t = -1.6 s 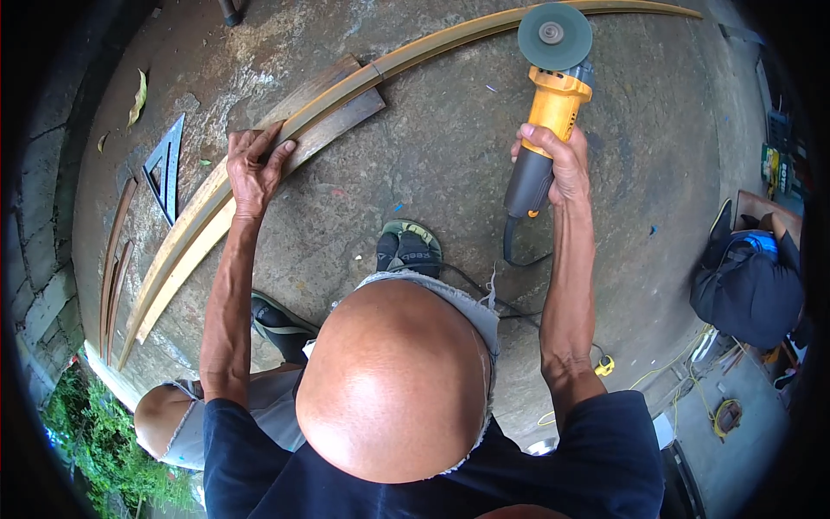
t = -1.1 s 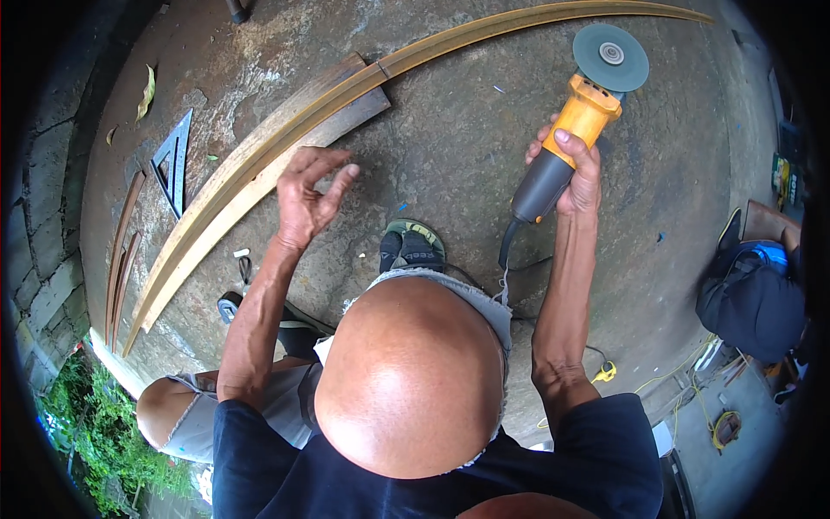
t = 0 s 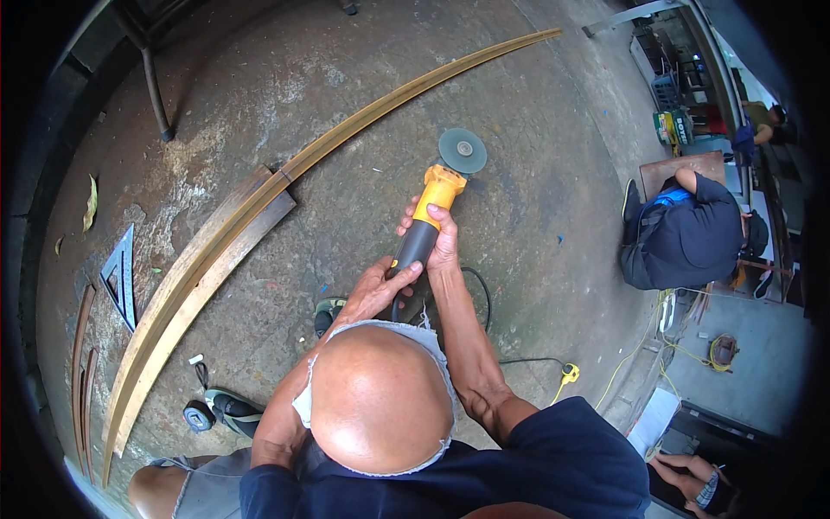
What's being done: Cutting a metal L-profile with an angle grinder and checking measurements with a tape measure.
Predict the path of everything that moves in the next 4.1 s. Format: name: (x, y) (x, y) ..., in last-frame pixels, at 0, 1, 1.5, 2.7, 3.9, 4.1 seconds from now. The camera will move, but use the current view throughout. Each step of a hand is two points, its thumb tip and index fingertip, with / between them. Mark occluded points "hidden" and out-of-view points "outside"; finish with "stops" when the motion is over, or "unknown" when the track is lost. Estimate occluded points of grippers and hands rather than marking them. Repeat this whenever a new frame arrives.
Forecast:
yellow angle grinder: (434, 205) (426, 220) stops
rusty metal L-profile: (182, 283) (182, 283) (153, 318) (142, 257) hidden hidden
rusty metal L-profile: (421, 83) (421, 83) (421, 83) (409, 43) hidden outside
left hand: (417, 265)/(408, 271) (396, 263)/(366, 267) (238, 245)/(216, 215) (158, 249)/(140, 241) unknown
right hand: (430, 208)/(415, 199) (421, 143)/(422, 141) (389, 119)/(368, 104) (383, 61)/(391, 46) unknown

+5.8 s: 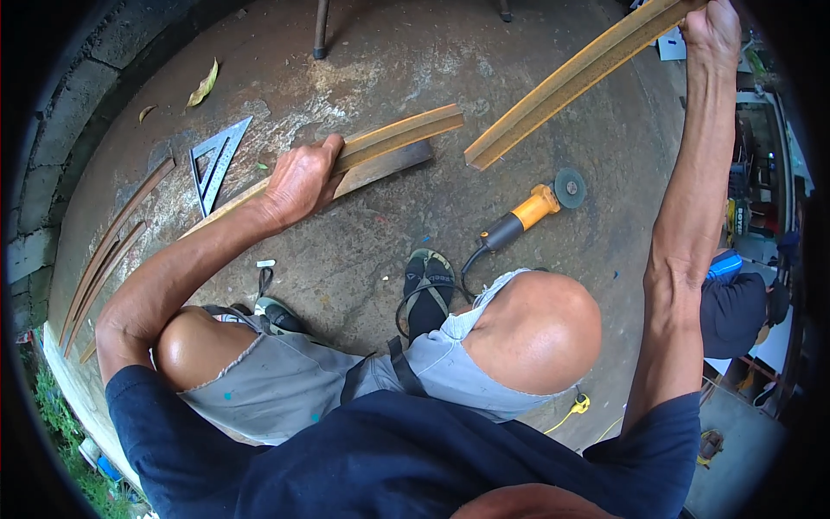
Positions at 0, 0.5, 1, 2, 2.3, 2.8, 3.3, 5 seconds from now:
rusty metal L-profile: (279, 182) (276, 186) (273, 187) (233, 214) stops
rusty metal L-profile: hidden (636, 56) (583, 84) (444, 60) (434, 67) (457, 71) (416, 89) hidden
left hand: (338, 171)/(331, 153) (344, 174)/(339, 154) (341, 178)/(339, 158) (389, 52)/(377, 45) (376, 74)/(380, 45) (380, 84)/(385, 65) (353, 94)/(364, 80) unknown

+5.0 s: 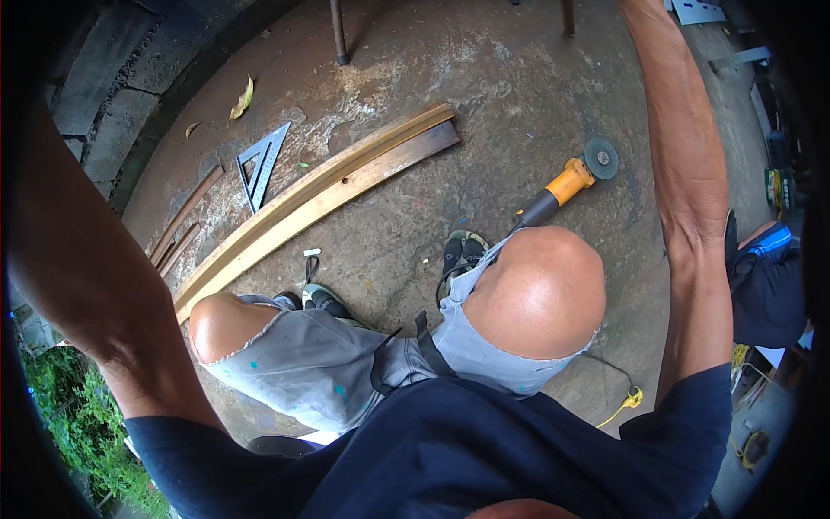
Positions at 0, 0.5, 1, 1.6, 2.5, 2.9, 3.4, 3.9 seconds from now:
yellow angle grinder: (565, 186) (565, 186) (565, 186) (565, 186) (568, 192) (578, 190) (580, 193) (581, 178)
rusty metal L-profile: hidden hidden (252, 177) (362, 240) (339, 265) (354, 259) (392, 231) (392, 231)

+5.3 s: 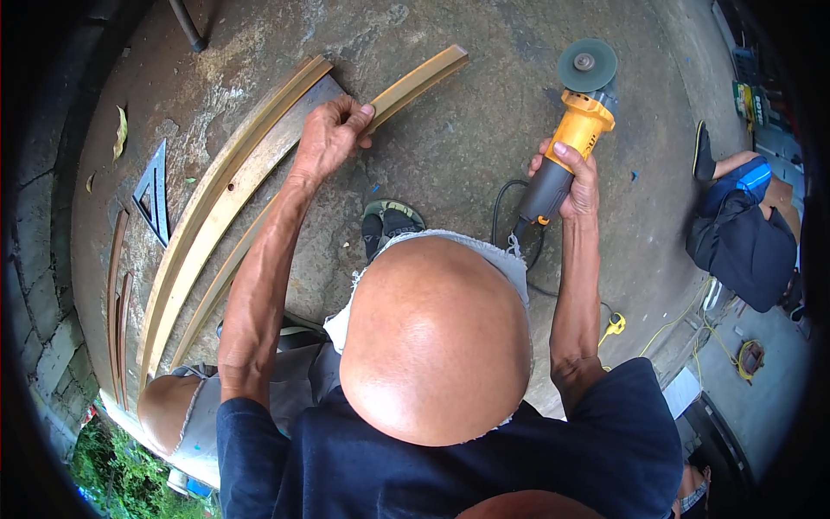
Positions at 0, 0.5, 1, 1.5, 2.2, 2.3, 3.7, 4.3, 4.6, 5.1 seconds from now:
yellow angle grinder: (575, 136) (544, 127) (544, 128) (544, 133) (543, 140) (547, 140) (565, 147) (563, 144) (557, 150) (544, 140)
rusty metal L-profile: (262, 223) (246, 235) (259, 230) (262, 230) (268, 231) (269, 228) (290, 212) (298, 219) stops
left hand: (377, 110)/(366, 126) (379, 117)/(362, 113) (389, 126)/(371, 125) (393, 133)/(375, 130) (396, 138)/(379, 135) (397, 137)/(379, 135) (392, 144)/(367, 135) (392, 149)/(375, 145) (390, 149)/(377, 145) (385, 147)/(379, 137)
right hand: (558, 145)/(550, 143) (528, 158)/(531, 127) (534, 162)/(529, 128) (537, 165)/(532, 131) (537, 171)/(532, 138) (538, 172)/(534, 139) (551, 180)/(549, 152) (551, 175)/(549, 152) (547, 181)/(545, 156) (537, 174)/(537, 143)

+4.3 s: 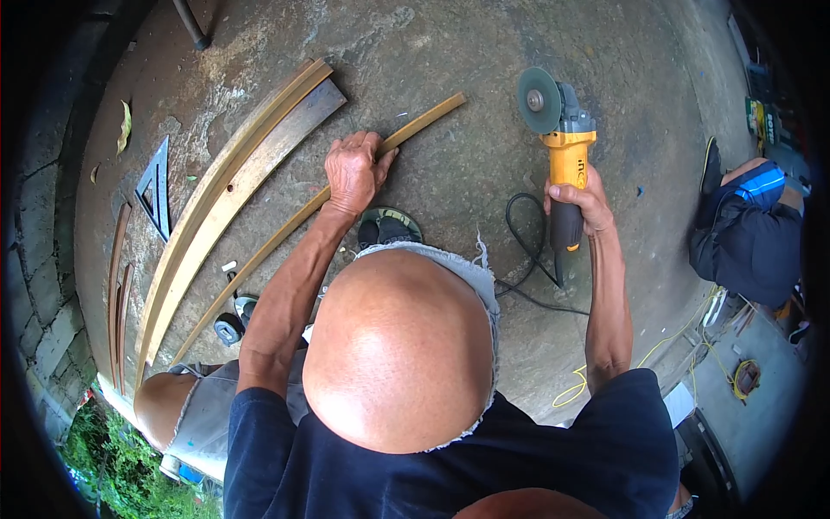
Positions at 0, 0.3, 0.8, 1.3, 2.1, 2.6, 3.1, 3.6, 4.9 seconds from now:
yellow angle grinder: (567, 162) (560, 168) (549, 156) (544, 156) (562, 154) (494, 127) (435, 109) stops
rusty metal L-profile: (209, 191) (209, 191) (209, 191) (209, 191) (198, 205) (195, 208) (194, 215) (191, 220) (194, 225)
left hand: (394, 155)/(376, 150) (391, 155)/(378, 150) (386, 153)/(380, 143) (388, 155)/(382, 147) (313, 112)/(290, 89) (274, 117)/(258, 109) (273, 125)/(262, 109) (276, 125)/(268, 109) (283, 127)/(274, 111)
right hand: (554, 191)/(554, 166) (548, 197)/(549, 170) (540, 189)/(541, 156) (537, 189)/(538, 159) (547, 187)/(548, 159) (482, 166)/(486, 136) (422, 147)/(430, 117) (420, 155)/(428, 127) (422, 152)/(428, 117)

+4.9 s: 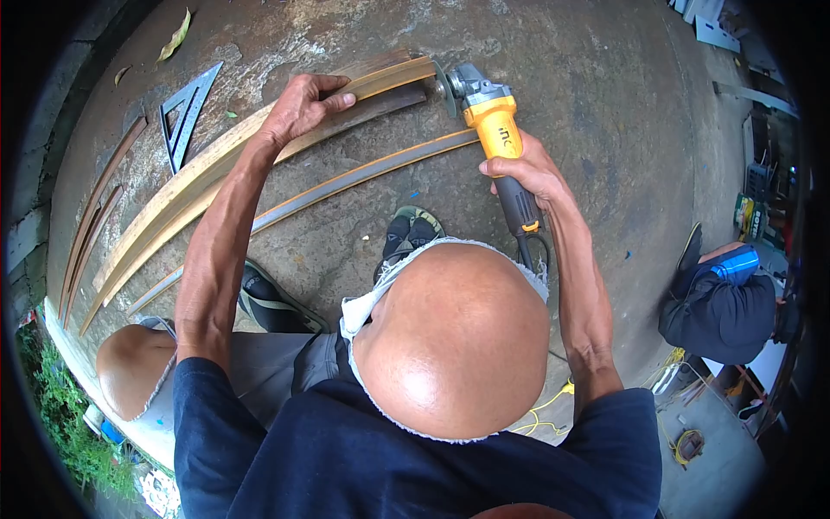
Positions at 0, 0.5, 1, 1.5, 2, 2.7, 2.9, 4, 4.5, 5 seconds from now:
yellow angle grinder: (497, 135) (505, 136) (504, 132) (501, 134) (501, 135) (501, 135) (500, 137) (500, 138) (572, 134) (577, 112)
rusty metal L-profile: (218, 163) (221, 161) (220, 166) (217, 169) (216, 171) (216, 171) (216, 171) (217, 167) (229, 149) (229, 149)
left hand: (355, 100)/(344, 82) (357, 107)/(343, 88) (355, 109)/(342, 88) (356, 110)/(342, 91) (355, 109)/(344, 87) (355, 109)/(343, 88) (354, 109)/(342, 88) (355, 104)/(342, 82) (393, 119)/(399, 103) (481, 209)/(521, 167)
right hand: (483, 168)/(489, 140) (491, 168)/(498, 142) (490, 167)/(495, 139) (488, 169)/(494, 140) (487, 169)/(494, 139) (486, 169)/(493, 140) (486, 170)/(493, 141) (487, 171)/(493, 145) (574, 142)/(555, 125) (588, 100)/(566, 93)

